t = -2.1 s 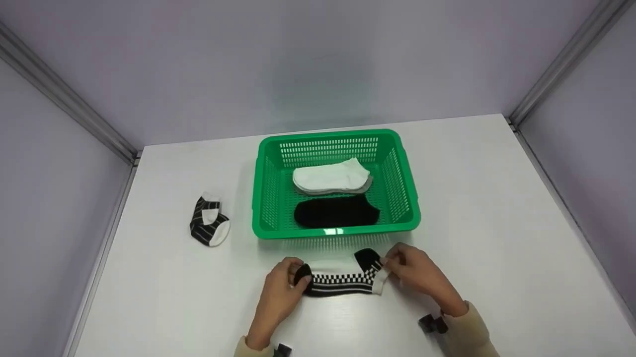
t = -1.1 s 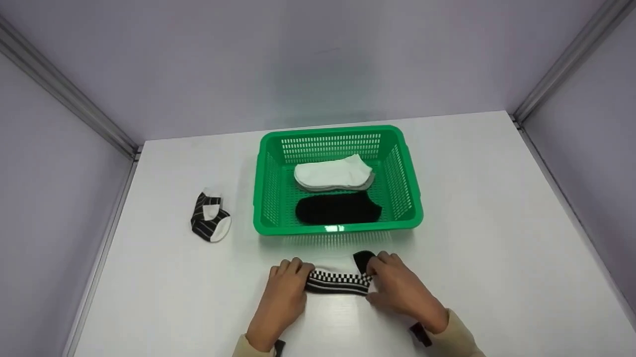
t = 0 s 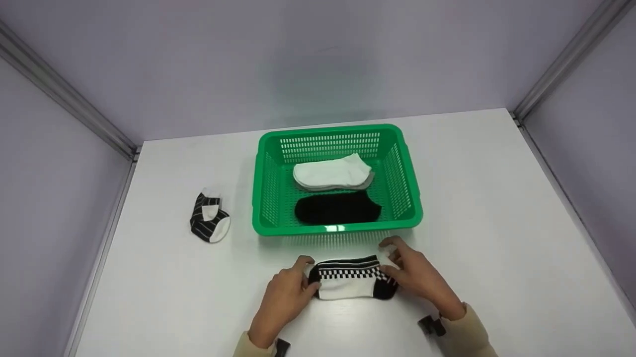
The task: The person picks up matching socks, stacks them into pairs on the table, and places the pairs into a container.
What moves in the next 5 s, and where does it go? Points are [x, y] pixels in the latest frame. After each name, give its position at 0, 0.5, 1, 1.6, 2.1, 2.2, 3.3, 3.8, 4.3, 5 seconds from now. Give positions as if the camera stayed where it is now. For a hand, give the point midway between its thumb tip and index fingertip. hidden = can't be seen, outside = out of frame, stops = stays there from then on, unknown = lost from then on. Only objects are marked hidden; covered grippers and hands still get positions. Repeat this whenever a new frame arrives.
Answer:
left hand: [317, 269] [315, 272] [331, 274] [329, 273] [314, 270] [311, 266] [304, 267] [244, 221] [208, 204] [204, 202]
right hand: [380, 255] [383, 262] [371, 270] [374, 272] [379, 266] [381, 264] [374, 275] [374, 270] stops

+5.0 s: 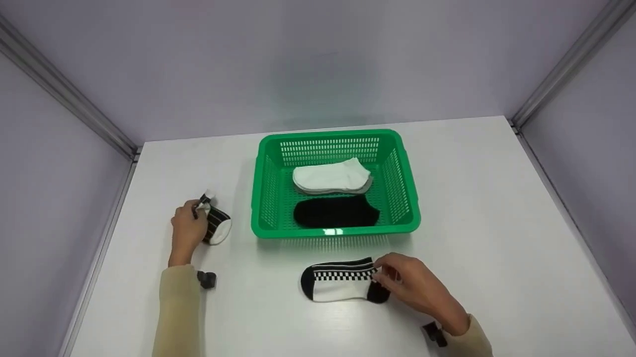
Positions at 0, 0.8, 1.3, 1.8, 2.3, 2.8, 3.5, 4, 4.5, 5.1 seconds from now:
black pinstriped sock with white toe: [214, 218] [220, 229] [299, 260] [342, 270] [351, 280] [355, 279] [349, 267] [344, 267] [345, 278] [346, 278]
left hand: [203, 203] [206, 211] [299, 238] [339, 266] [343, 273] [343, 266] [316, 262] [306, 259] [310, 270] [318, 263]
right hand: [373, 272] [368, 278] [357, 280] [358, 266] [359, 264] [384, 260] [384, 252] [382, 255] [380, 267] [382, 262]

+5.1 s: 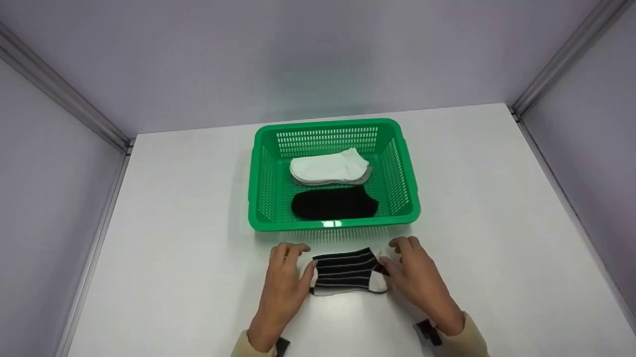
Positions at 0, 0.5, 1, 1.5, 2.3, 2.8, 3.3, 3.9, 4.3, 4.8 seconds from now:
black pinstriped sock with white toe: [346, 270] [345, 271] [347, 271] [344, 271] [345, 272] [346, 273] [348, 273] [348, 268] [346, 268] [344, 255]
left hand: [317, 255] [329, 274] [332, 272] [328, 273] [315, 270] [318, 275] [326, 280] [320, 269] [315, 261] [313, 247]
right hand: [381, 253] [364, 268] [364, 268] [364, 269] [377, 262] [378, 267] [377, 251] [379, 245] [380, 242] [380, 235]

